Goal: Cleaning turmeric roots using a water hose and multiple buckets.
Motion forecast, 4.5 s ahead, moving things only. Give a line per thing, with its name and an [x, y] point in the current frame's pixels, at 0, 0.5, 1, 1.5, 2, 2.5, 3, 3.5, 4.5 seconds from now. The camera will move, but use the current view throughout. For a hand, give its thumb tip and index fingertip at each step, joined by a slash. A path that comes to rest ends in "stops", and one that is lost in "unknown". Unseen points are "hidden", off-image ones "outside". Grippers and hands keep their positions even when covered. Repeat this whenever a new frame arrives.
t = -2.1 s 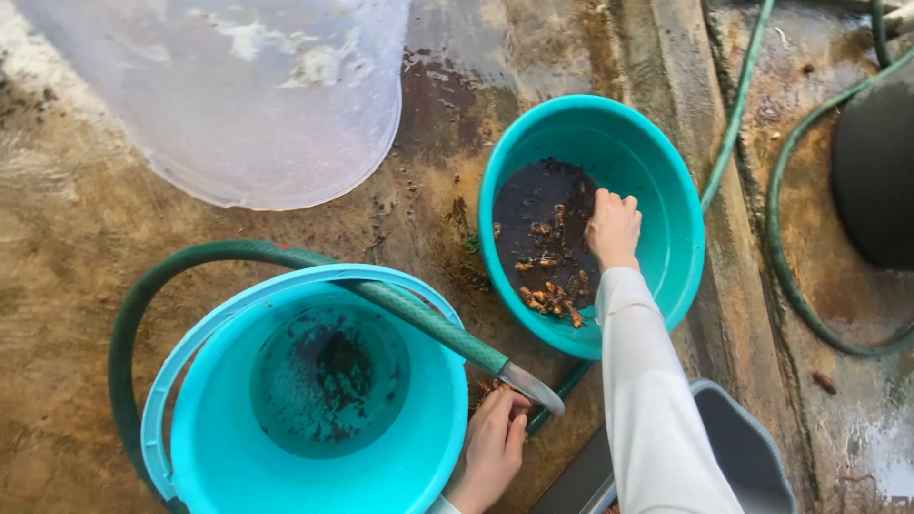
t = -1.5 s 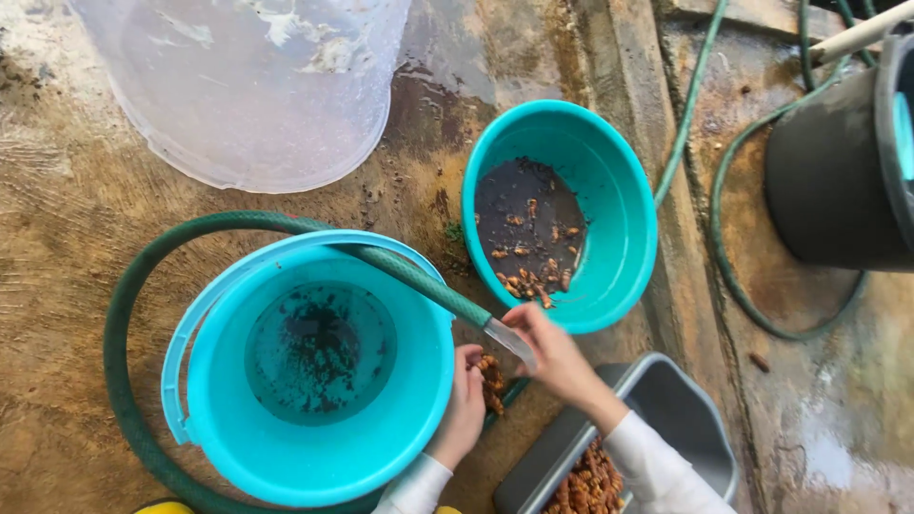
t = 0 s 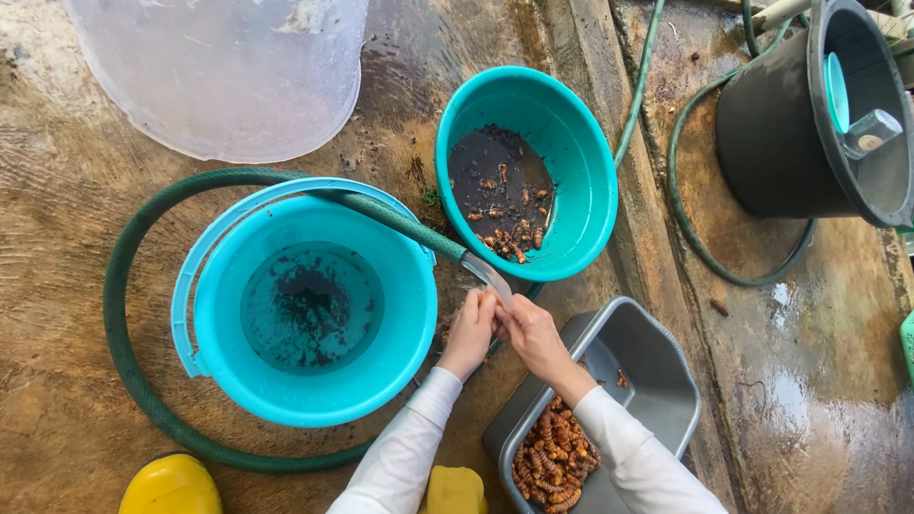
small orange turmeric pieces: [498, 308] [593, 421] hidden hidden hidden hidden hidden hidden hidden
handful of turmeric roots: hidden hidden hidden [488, 191] [512, 162] [500, 320] [505, 309] [483, 316] [499, 324]
left hand: [491, 298]/[493, 310] [501, 313]/[503, 318] [494, 316]/[488, 314] [487, 315]/[486, 310] [489, 308]/[487, 308] [488, 312]/[498, 308] [496, 308]/[508, 312] [471, 312]/[473, 306] [490, 304]/[510, 306]
right hand: [499, 311]/[495, 305] [605, 404]/[593, 396] [498, 217]/[492, 214] [489, 200]/[490, 191] [508, 169]/[516, 157] [495, 309]/[491, 306] [519, 293]/[514, 298] [509, 302]/[502, 307] [502, 297]/[504, 316]

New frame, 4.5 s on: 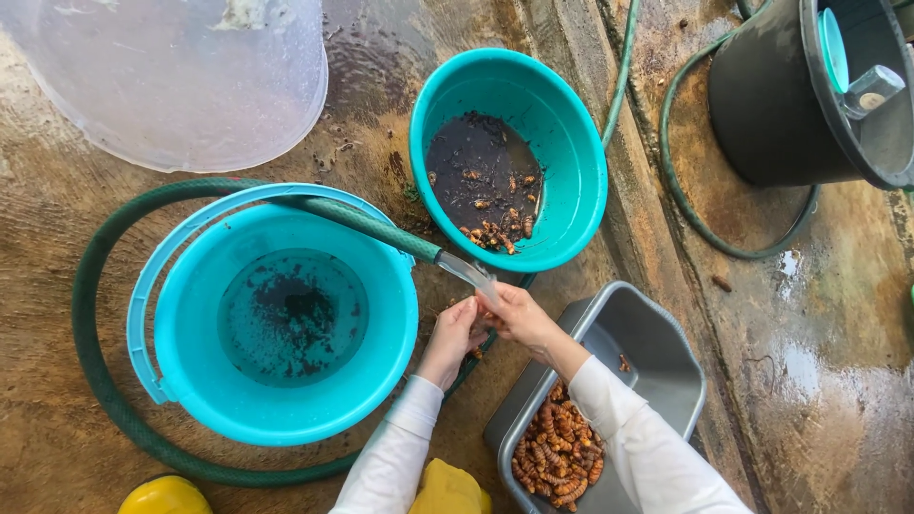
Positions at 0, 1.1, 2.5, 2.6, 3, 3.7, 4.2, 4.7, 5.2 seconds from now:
small turmeric piece: hidden hidden hidden hidden hidden hidden [504, 225] [537, 300] hidden
knobby turmeric root bunch: hidden hidden hidden hidden hidden [482, 230] [482, 230] [482, 230] [467, 220]
left hand: [471, 299]/[493, 300] [495, 314]/[498, 305] [488, 305]/[495, 296] [484, 302]/[486, 304] [476, 294]/[476, 298] [500, 316]/[502, 309] [475, 306]/[474, 296] [456, 296]/[455, 287] [466, 298]/[465, 290]
right hand: [482, 292]/[485, 311] [572, 291]/[560, 283] [506, 307]/[508, 302] [494, 299]/[493, 294] [494, 288]/[487, 294] [586, 375]/[573, 366] [499, 236]/[512, 231] [559, 302]/[550, 303] [478, 220]/[468, 209]

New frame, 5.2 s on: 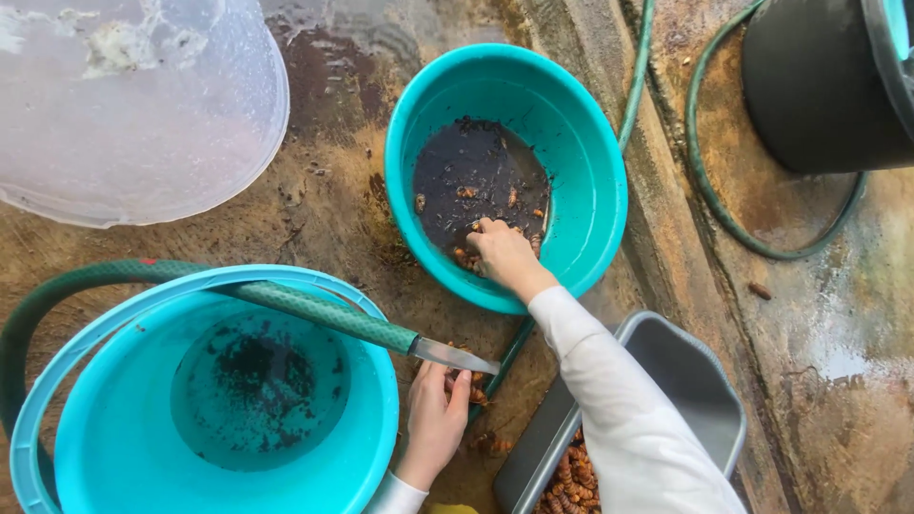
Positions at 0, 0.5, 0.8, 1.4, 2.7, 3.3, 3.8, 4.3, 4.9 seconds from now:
knobby turmeric root bunch: [468, 254] [515, 337] [481, 362] [501, 367] [482, 369] [498, 372] [494, 386] [489, 370] [490, 363]
left hand: [467, 372]/[466, 360] [450, 359]/[463, 352] [465, 364]/[476, 354] [493, 355]/[494, 344] [492, 365]/[486, 362] [497, 368]/[496, 369] [483, 357]/[486, 369] [489, 379]/[492, 361] [501, 384]/[487, 373]
right hand: [482, 256]/[470, 243] [528, 318]/[531, 320] [500, 372]/[494, 363] [509, 390]/[512, 375] [503, 378]/[495, 362] [514, 362]/[518, 365] [496, 381]/[510, 377] [518, 375]/[513, 361] [498, 369]/[502, 367]

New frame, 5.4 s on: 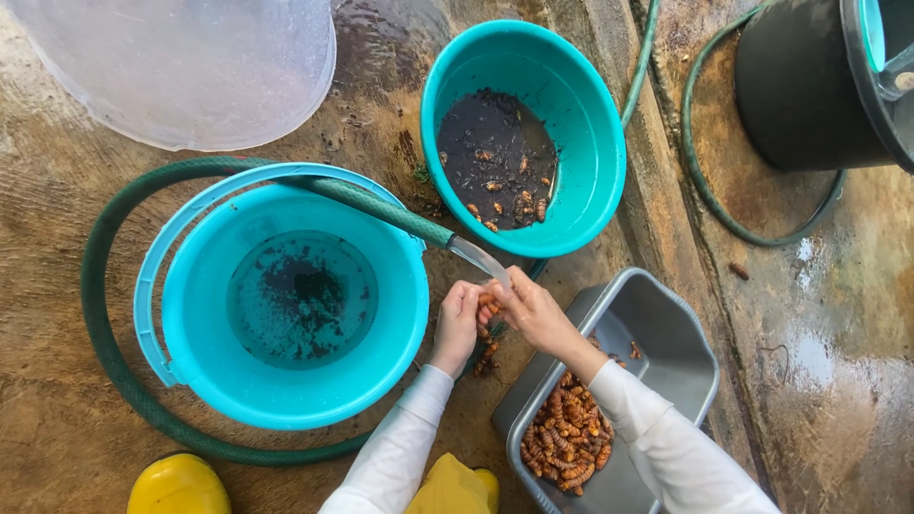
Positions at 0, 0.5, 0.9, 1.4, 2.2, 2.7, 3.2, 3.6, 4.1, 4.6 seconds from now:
knobby turmeric root bunch: [488, 306] [598, 412] hidden hidden hidden hidden hidden hidden hidden hidden
handful of small turmeric roots: hidden hidden [535, 202] [495, 167] [527, 234] [481, 281] [469, 282] [471, 283] [473, 295] [477, 298]
left hand: [476, 288]/[484, 298] [499, 317]/[502, 303] [492, 303]/[493, 295] [478, 290]/[483, 281] [471, 279]/[476, 264] [490, 292]/[481, 284] [473, 287]/[476, 272] [470, 285]/[466, 274] [471, 285]/[474, 279] [478, 286]/[481, 273]
right hand: [495, 285]/[494, 293] [602, 390]/[603, 394] [535, 201]/[530, 196] [491, 168]/[497, 164] [528, 219]/[527, 223] [493, 275]/[489, 261] [489, 281]/[488, 273] [479, 284]/[470, 275] [483, 270]/[471, 281] [478, 290]/[475, 291]

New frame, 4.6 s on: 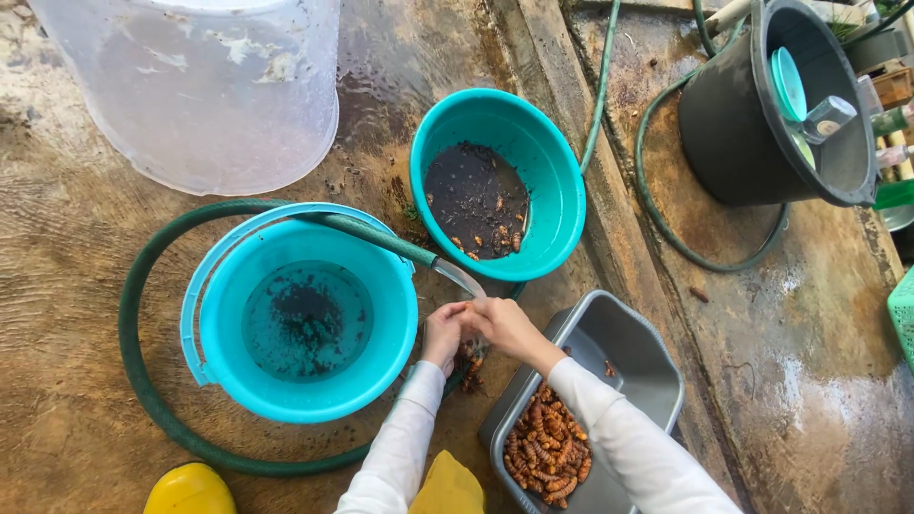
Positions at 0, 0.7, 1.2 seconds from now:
right hand: [467, 315]/[465, 317] [471, 301]/[476, 292] [472, 299]/[487, 307]

